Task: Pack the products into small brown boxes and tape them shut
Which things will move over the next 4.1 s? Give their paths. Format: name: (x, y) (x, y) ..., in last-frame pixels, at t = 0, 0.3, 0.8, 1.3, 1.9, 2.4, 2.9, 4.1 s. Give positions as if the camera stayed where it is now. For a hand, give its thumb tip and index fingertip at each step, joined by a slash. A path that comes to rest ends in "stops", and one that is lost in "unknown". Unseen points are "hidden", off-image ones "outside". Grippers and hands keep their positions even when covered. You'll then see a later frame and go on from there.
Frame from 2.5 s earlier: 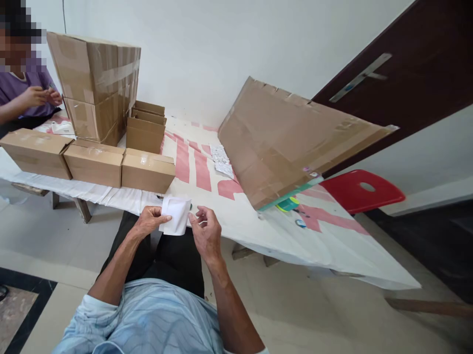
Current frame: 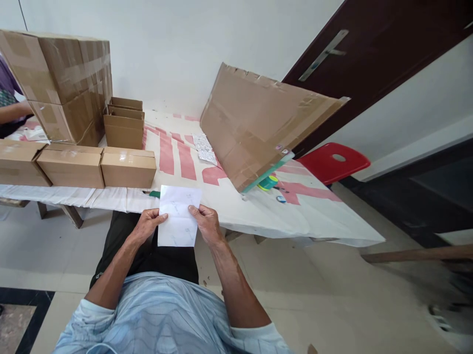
white paper sheet: (179, 216) (179, 220) (181, 222) (207, 217) (193, 215) (181, 213) (174, 218) (188, 220)
left hand: (170, 216)/(168, 221) (170, 222)/(164, 227) (173, 224)/(165, 228) (183, 223)/(185, 220) (179, 217)/(175, 222) (169, 211)/(162, 215) (167, 208)/(169, 211) (175, 220)/(167, 224)
right hand: (189, 206)/(185, 211) (188, 206)/(192, 217) (191, 205)/(199, 219) (181, 210)/(183, 218) unknown

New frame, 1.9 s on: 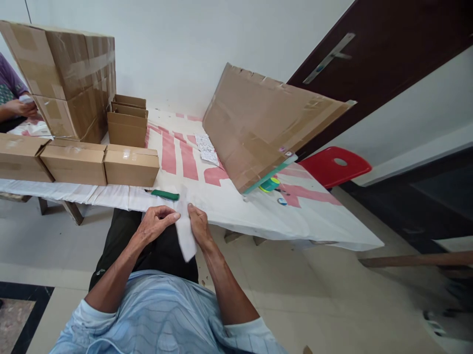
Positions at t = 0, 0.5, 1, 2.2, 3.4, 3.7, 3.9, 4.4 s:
white paper sheet: (196, 214) (184, 212) (176, 217) (190, 219) (216, 185) (216, 187) (214, 186) (217, 195)
green utility knife: (163, 195) (163, 195) (163, 195) (163, 195) (163, 195) (163, 195) (163, 195) (172, 190)
left hand: (181, 216)/(177, 220) (171, 209)/(164, 214) (170, 207)/(171, 210) (177, 219)/(168, 223) (175, 220)/(169, 223) (174, 220)/(167, 224) (170, 218)/(164, 222) (132, 181)/(130, 167)

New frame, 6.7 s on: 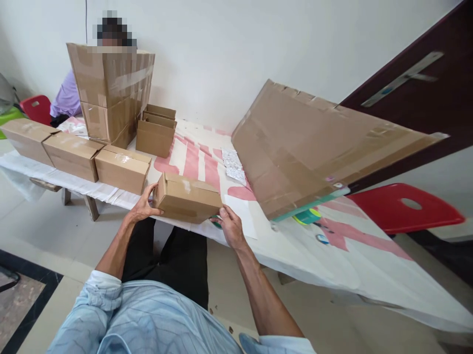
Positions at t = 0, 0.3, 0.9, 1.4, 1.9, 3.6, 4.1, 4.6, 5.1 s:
green utility knife: (216, 222) (216, 222) (216, 222) (213, 216) (226, 193) (203, 186) (200, 184) (237, 183) (220, 215)
small brown box: (188, 199) (185, 197) (180, 199) (177, 202) (178, 201) (184, 205) (186, 206) (186, 201) (188, 199)
left hand: (163, 213)/(159, 184) (169, 214)/(160, 181) (159, 217)/(153, 188) (151, 205)/(144, 194) (152, 202)/(148, 192) (165, 208)/(159, 194) (165, 209)/(160, 188) (166, 206)/(162, 178) (158, 186)/(161, 178)
right hand: (219, 208)/(213, 206) (218, 209)/(213, 209) (212, 209)/(208, 205) (211, 209)/(210, 208) (226, 197)/(222, 204) (211, 187)/(210, 188) (204, 186)/(204, 187) (240, 192)/(234, 191) (219, 191)/(212, 185)

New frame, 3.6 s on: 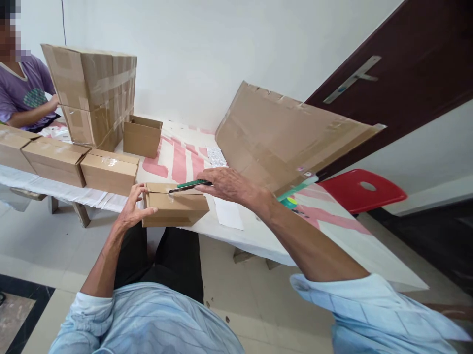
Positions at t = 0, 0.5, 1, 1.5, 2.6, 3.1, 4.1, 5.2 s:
green utility knife: (190, 185) (184, 183) (220, 180) (197, 210) stops
small brown box: (174, 205) (175, 205) (174, 201) (177, 199) (177, 202) (176, 195) (180, 192) (180, 192)
yellow snack box: hidden hidden hidden hidden (172, 203) (170, 192) (173, 131) (162, 159)
left hand: (156, 210)/(149, 195) (156, 210)/(150, 190) (156, 207)/(151, 180) (147, 188)/(150, 180) (157, 215)/(152, 177) (154, 202)/(152, 172) (159, 138)/(143, 133) (159, 168)/(145, 173)
right hand: (198, 186)/(198, 186) (191, 184)/(191, 185) (225, 188)/(220, 187) (206, 188)/(200, 183) (182, 205)/(177, 199) (180, 195)/(175, 193) (210, 129)/(208, 114) (172, 162)/(172, 157)

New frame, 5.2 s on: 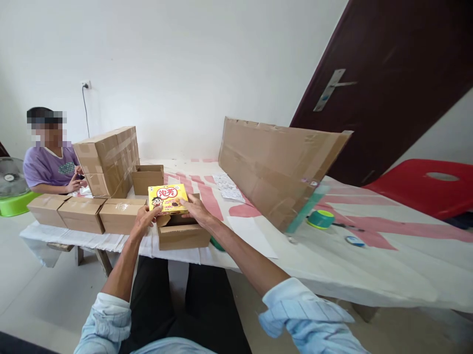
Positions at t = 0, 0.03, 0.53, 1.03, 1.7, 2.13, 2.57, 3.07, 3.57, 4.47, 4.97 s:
small brown box: (183, 229) (183, 229) (183, 229) (188, 215) (173, 187) (157, 187) (155, 189) (156, 183) (156, 185) (153, 187) (154, 182)
yellow snack box: (168, 199) (168, 199) (176, 167) (156, 186) hidden hidden hidden hidden hidden hidden hidden
open small brown box: (148, 178) (148, 178) (148, 178) (148, 178) (148, 178) (148, 178) (148, 178) (148, 178) (148, 178) (160, 162) (162, 159)
left hand: (165, 207)/(156, 213) (165, 207)/(156, 213) (162, 180)/(158, 159) (144, 186)/(145, 178) unknown
right hand: (177, 200)/(178, 195) (176, 200)/(177, 195) (189, 173)/(189, 159) (198, 207)/(199, 207) (185, 185)/(190, 190) (171, 182)/(170, 184) (198, 212)/(194, 209) (215, 240)/(211, 234) (216, 239)/(213, 233) unknown

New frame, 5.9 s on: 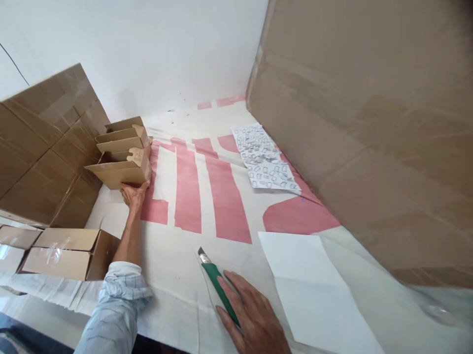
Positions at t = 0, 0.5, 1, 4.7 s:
small brown box: (123, 168) (119, 165) (123, 168) (117, 187)
left hand: (148, 183)/(124, 181) (147, 181)/(124, 181) (149, 180)/(123, 182) (138, 201)/(124, 200)
right hand: (222, 302)/(216, 277) (224, 303)/(217, 280) (222, 307)/(216, 280) (145, 147)/(144, 147)

